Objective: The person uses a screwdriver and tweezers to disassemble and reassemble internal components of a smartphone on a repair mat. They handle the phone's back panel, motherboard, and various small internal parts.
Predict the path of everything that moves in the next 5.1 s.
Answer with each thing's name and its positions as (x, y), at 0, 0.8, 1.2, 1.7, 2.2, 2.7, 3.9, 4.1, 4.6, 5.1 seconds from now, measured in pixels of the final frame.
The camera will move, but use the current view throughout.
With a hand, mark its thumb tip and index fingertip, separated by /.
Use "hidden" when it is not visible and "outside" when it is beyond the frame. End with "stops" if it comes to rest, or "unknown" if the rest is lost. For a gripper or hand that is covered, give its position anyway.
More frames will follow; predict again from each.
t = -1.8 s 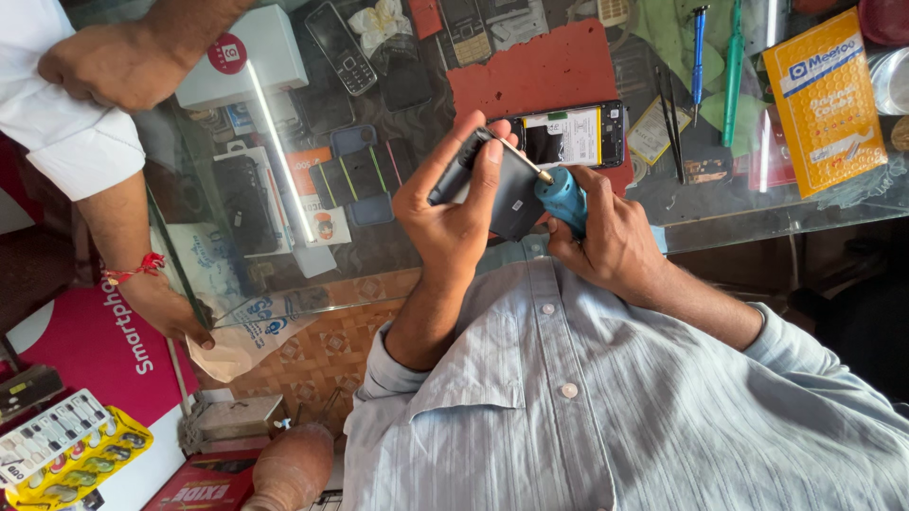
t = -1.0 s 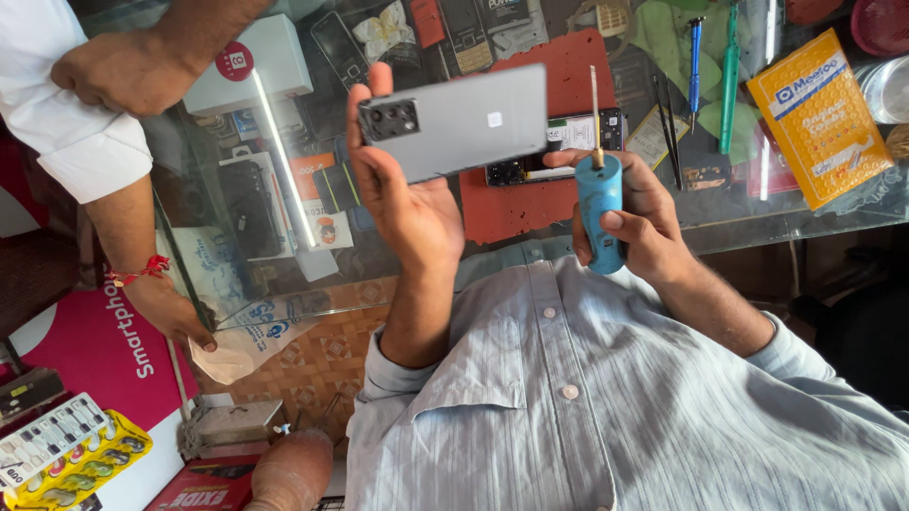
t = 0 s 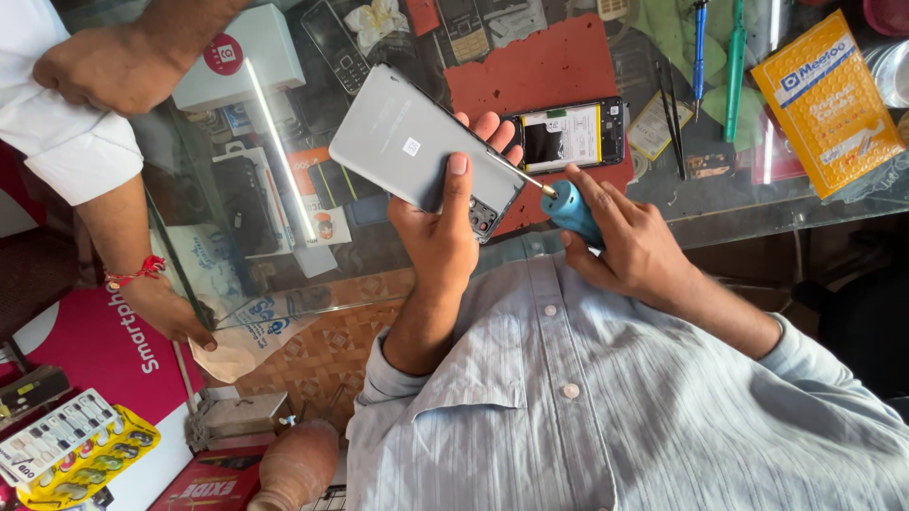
gray phone back panel: (423, 153) (429, 153) (449, 141) (469, 158) (454, 158) (468, 160) (616, 168) (632, 163) (627, 132) (600, 195)
light blue electric screwdriver tool: (572, 212) (567, 201) (717, 111) (767, 92) stops
black tweezers: (672, 121) (672, 121) (672, 121) (672, 121) (628, 126) hidden (595, 112) stops
opened smartphone with exposed battery: (560, 138) (560, 138) (560, 138) (560, 138) (560, 138) (537, 87) (521, 93) stops
left hand: (461, 155)/(459, 116) (467, 158)/(466, 118) (482, 148)/(476, 124) (476, 159)/(466, 144) (457, 157)/(452, 145) (471, 161)/(465, 151) (479, 187)/(482, 169) (502, 209)/(509, 193) (521, 202)/(525, 194) (523, 211)/(513, 190)
right hand: (572, 236)/(578, 162) (561, 219)/(579, 156) (691, 121)/(739, 84) (687, 106)/(709, 98) (595, 185)/(624, 96) (560, 118)/(611, 50) (666, 138)/(675, 160) (691, 130)/(703, 154) (567, 205)/(562, 214) (560, 225)/(557, 211)

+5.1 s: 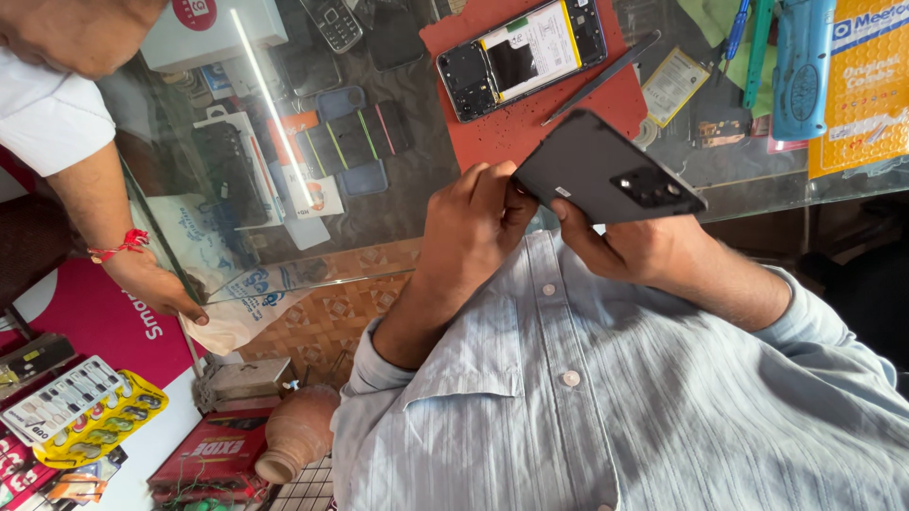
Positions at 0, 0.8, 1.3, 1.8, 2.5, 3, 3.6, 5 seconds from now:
gray phone back panel: (608, 170) (614, 148) (613, 110) (559, 127) (523, 166) (534, 143) (599, 131) (558, 134)
black tweezers: (602, 77) (602, 77) (602, 77) (602, 77) (622, 96) (674, 149) (670, 129) (599, 130)
opened smartphone with exposed battery: (521, 58) (521, 58) (521, 58) (521, 58) (521, 58) (521, 58) (526, 42) (503, 13)
left hand: (524, 188)/(513, 164) (521, 195)/(515, 184) (524, 187)/(518, 187) (505, 136)/(513, 122) (502, 136)/(496, 125) (491, 145)/(493, 133) (526, 108)/(503, 35) (548, 132)/(549, 74)
right hand: (564, 203)/(561, 188) (562, 210)/(560, 197) (577, 201)/(577, 220) (550, 202)/(548, 196) (654, 103)/(658, 86) (636, 128)/(635, 110) (632, 114)/(640, 94) (576, 103)/(580, 87)

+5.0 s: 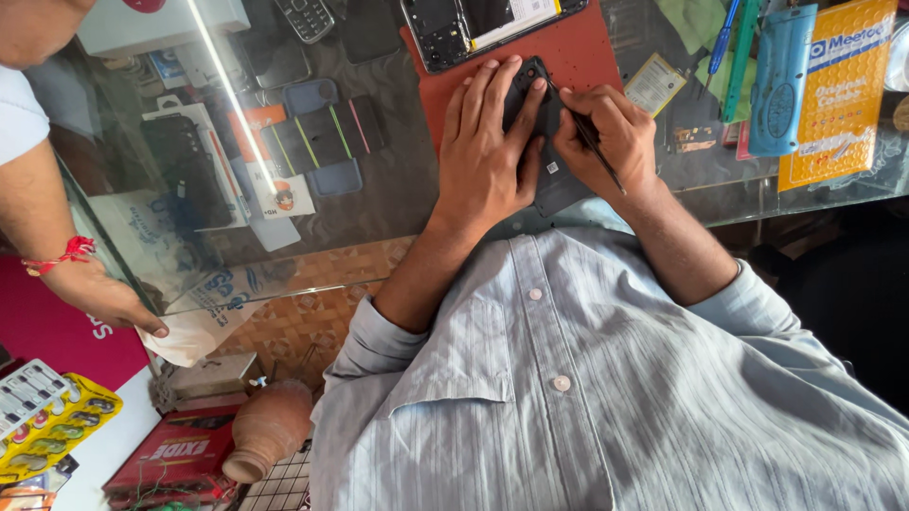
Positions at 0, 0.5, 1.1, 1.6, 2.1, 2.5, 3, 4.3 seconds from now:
left hand: (536, 139)/(539, 82) (537, 142)/(541, 83) (536, 116)/(504, 68) (540, 117)/(515, 69) (539, 117)/(514, 72) (539, 118)/(514, 71) (536, 117)/(512, 71) (532, 113)/(511, 71)

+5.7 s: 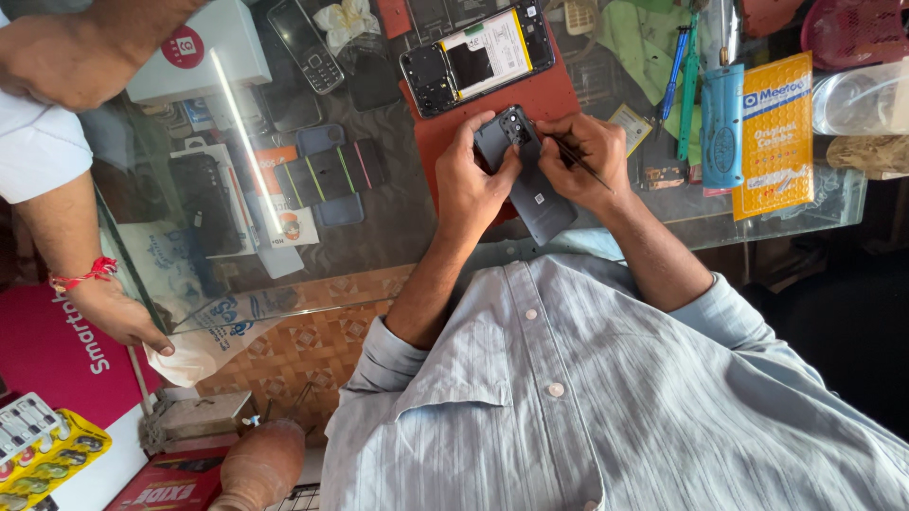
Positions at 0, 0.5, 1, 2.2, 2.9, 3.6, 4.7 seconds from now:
gray phone back panel: (525, 175) (528, 173) (528, 175) (530, 176) (536, 181) (539, 188) (503, 174)
black tweezers: (578, 160) (581, 162) (584, 165) (585, 168) (579, 157) (597, 146) (577, 183)
left hand: (516, 149)/(494, 116) (519, 150)/(496, 114) (518, 149)/(496, 115) (520, 151)/(497, 117) (526, 157)/(515, 121) (536, 160)/(529, 118) (486, 167)/(510, 121)
right hand: (548, 137)/(547, 128) (547, 139)/(546, 131) (547, 138)/(547, 130) (547, 134)/(546, 126) (548, 126)/(554, 119) (564, 121)/(565, 114) (553, 161)/(552, 158)

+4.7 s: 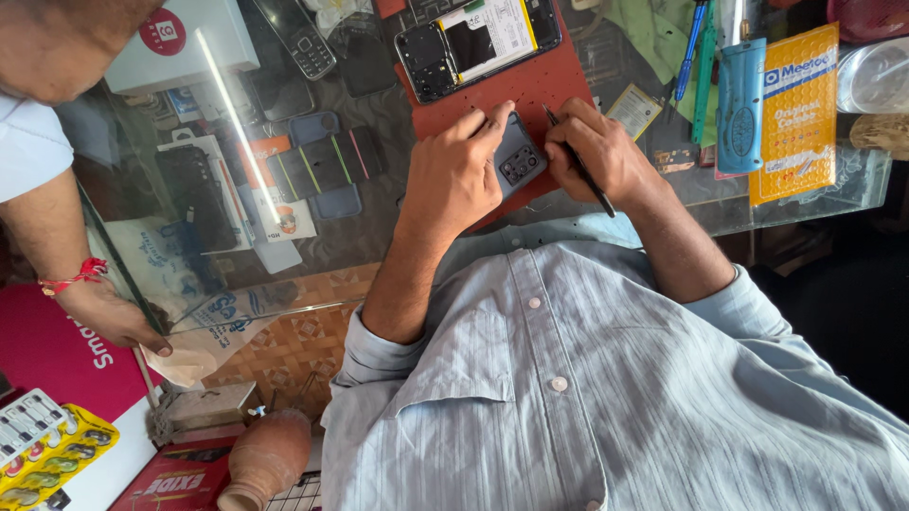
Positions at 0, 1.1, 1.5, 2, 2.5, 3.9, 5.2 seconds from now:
gray phone back panel: (504, 162) (521, 159) (528, 165) stops
black tweezers: (582, 169) (592, 184) (583, 184) (601, 180) (575, 191) (578, 197) (604, 192)
left hand: (487, 154)/(511, 104) (497, 155)/(525, 97) (504, 156)/(529, 99) (498, 153)/(523, 95) (500, 154)/(518, 102) (505, 164)/(528, 110) (503, 171)/(534, 115)
right hand: (557, 146)/(556, 142) (562, 168)/(559, 155) (561, 162)/(564, 157) (563, 168)/(562, 158) (548, 172)/(553, 163) (558, 169)/(561, 167) (564, 182)/(564, 173)

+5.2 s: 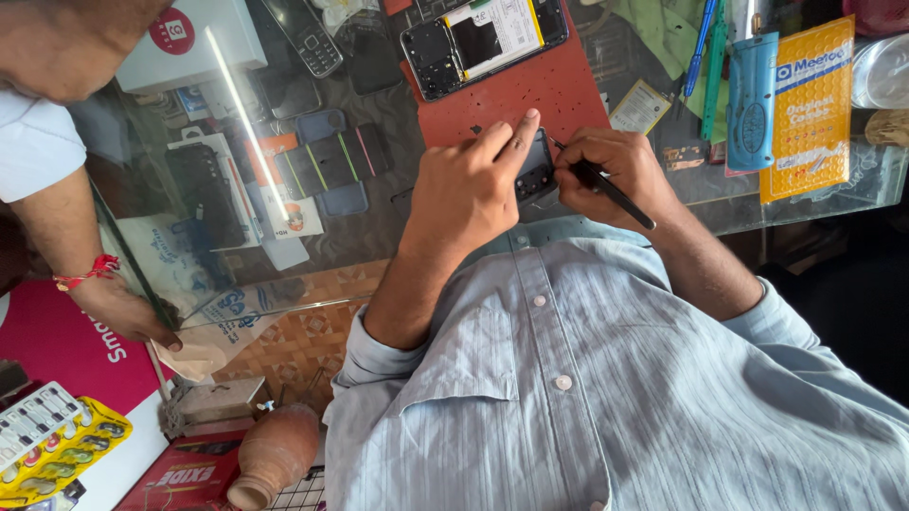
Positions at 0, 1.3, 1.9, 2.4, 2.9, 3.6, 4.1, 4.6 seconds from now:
gray phone back panel: (528, 170) (492, 132) (464, 172) (481, 180) (462, 153) stops
black tweezers: (606, 187) (629, 165) (616, 182) (621, 175) (585, 176) (572, 182) (575, 177) (571, 174)
left hand: (504, 167)/(534, 109) (552, 192)/(533, 183) (528, 165)/(536, 180) (543, 167)/(550, 175) (505, 147)/(483, 114) (505, 154)/(502, 140) stops
right hand: (566, 178)/(566, 168) (586, 128)/(578, 142) (563, 138)/(556, 156) (566, 125)/(567, 157) (559, 147)/(567, 135) (542, 158)/(550, 152) (541, 151)/(547, 143) (537, 149)/(543, 141)

